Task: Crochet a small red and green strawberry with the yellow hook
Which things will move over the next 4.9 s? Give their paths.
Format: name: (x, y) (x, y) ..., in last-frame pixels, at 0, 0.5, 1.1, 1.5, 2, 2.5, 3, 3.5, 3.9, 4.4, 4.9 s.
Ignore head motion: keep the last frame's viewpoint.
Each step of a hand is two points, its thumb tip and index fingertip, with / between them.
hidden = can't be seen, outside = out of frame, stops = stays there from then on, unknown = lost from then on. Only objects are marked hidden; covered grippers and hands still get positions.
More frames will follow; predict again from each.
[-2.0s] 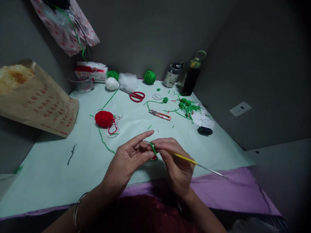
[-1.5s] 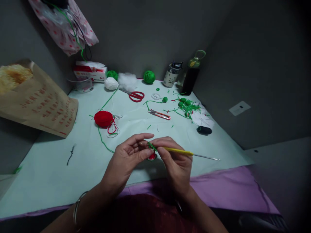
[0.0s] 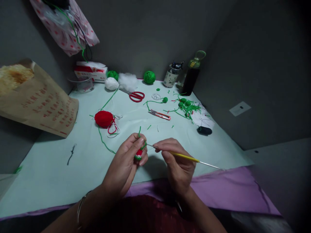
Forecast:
yellow crochet hook: (186, 157) (182, 145) (183, 152) (183, 173) (190, 146) (195, 135) (158, 120) (154, 112) (155, 111) (152, 113) (156, 111)
small red and green crocheted strawberry: (139, 154) (140, 156) (144, 157) (143, 158) (140, 158) (143, 158) (136, 134) (134, 132) (132, 135) (136, 136) (141, 134)
left hand: (147, 136)/(145, 142) (150, 137)/(148, 145) (148, 139)/(146, 145) (151, 140)/(149, 147) (153, 140)/(149, 149) (150, 139)/(147, 145) (146, 116)/(141, 123) (146, 122)/(144, 127) (143, 126)/(141, 130) (145, 127)/(143, 131) (146, 128)/(144, 132)
right hand: (162, 150)/(157, 149) (167, 147)/(162, 149) (164, 151)/(157, 149) (160, 156)/(154, 151) (175, 145)/(169, 147) (175, 130)/(170, 128) (148, 124)/(148, 127) (146, 117)/(148, 123) (147, 113)/(148, 121) (144, 117)/(146, 125) (149, 110)/(154, 121)

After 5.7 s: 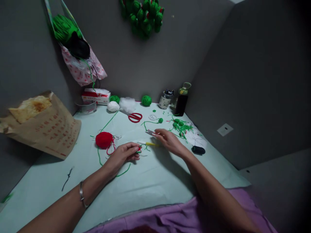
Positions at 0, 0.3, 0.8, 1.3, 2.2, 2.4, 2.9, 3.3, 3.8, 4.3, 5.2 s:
small red and green crocheted strawberry: (138, 150) (137, 152) (138, 154) (137, 155) (133, 152) (135, 155) (137, 151) (139, 148) (137, 145) (136, 143) (134, 145)
left hand: (142, 147)/(140, 148) (142, 147)/(139, 149) (142, 145)/(139, 150) (141, 144)/(139, 150) (139, 146)/(138, 148) (140, 148)/(139, 150) (142, 152)/(139, 155) (140, 149)/(140, 145) (138, 145)/(135, 145) (137, 144)/(134, 144) (134, 144)/(130, 146)
right hand: (156, 134)/(156, 132) (178, 113)/(181, 111) unknown

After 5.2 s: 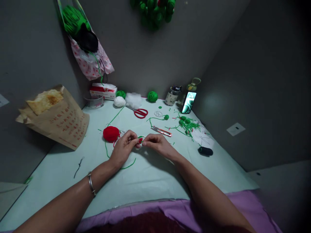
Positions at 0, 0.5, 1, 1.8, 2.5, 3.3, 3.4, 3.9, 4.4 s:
small red and green crocheted strawberry: (140, 140) (144, 141) (141, 140) (141, 141) (143, 139) (148, 139) (152, 136) (170, 135) (170, 135)
left hand: (140, 139)/(137, 141) (144, 141)/(140, 137) (142, 138)/(140, 141) (142, 138)/(140, 141) (143, 140)/(141, 141) (144, 141)/(141, 140) (143, 142)/(141, 140) (136, 164)/(134, 157) (145, 151)/(141, 154)
right hand: (141, 143)/(143, 147) (145, 134)/(147, 143) (141, 142)/(144, 147) (142, 139)/(144, 146) (148, 131)/(145, 142) (148, 135)/(150, 140) (152, 132)/(153, 137) (175, 122)/(174, 123) (170, 122)/(166, 122)

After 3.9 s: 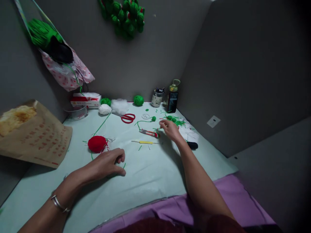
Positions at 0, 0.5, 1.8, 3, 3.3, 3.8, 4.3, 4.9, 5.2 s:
red yarn ball: (97, 144) (97, 144) hidden (83, 122) stops
long green yarn strand: (93, 159) (96, 158) (122, 132) (105, 138) (107, 139) (110, 141) (106, 140) (109, 144) (118, 147)
left hand: (125, 170)/(122, 163) (132, 155)/(128, 159) unknown
right hand: (160, 122)/(160, 123) (155, 123)/(152, 123) (153, 124)/(156, 129) (128, 148)/(129, 149) (128, 155)/(126, 154) (129, 147)/(131, 147) (128, 148)/(131, 149) (130, 135)/(132, 140) (122, 132)/(122, 134)

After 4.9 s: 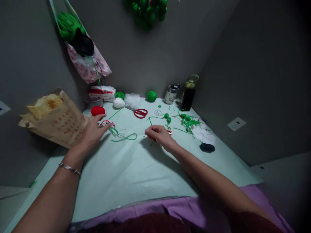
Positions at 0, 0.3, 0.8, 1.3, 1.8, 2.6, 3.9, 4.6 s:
long green yarn strand: (124, 137) (135, 140) (116, 132) stops
left hand: (112, 124)/(110, 120) (133, 146)/(136, 139) (124, 133)/(126, 129) (120, 129)/(120, 128) (112, 127)/(113, 125) (137, 132)/(152, 140) (134, 133)/(139, 134) (133, 130)/(137, 133)
right hand: (144, 130)/(146, 136) (136, 127)/(136, 128) (126, 127)/(127, 126) (138, 107)/(140, 110) (224, 82)/(212, 86) (140, 142)/(135, 142) unknown

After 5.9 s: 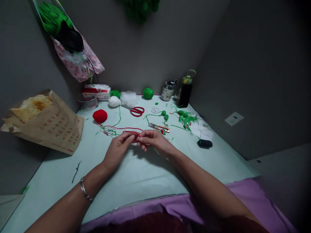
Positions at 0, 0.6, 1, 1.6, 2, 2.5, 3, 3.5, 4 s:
yellow crochet hook: (154, 137) (154, 137) (154, 137) (154, 137) (154, 137) (154, 137) (154, 137) (154, 137) (162, 125)
left hand: (136, 136)/(138, 135) (140, 138)/(138, 139) (140, 138)/(139, 139) (139, 138)/(137, 139) (140, 137)/(136, 139) (140, 139)/(139, 138) (141, 140)/(139, 142) (110, 122)/(108, 123) (135, 135)/(132, 138)
right hand: (137, 138)/(138, 141) (138, 137)/(140, 136) (138, 136)/(140, 137) (138, 137)/(140, 137) (139, 138)/(140, 137) (139, 137)/(140, 137) (138, 133)/(141, 135) (159, 130)/(159, 131) (164, 128)/(163, 128)

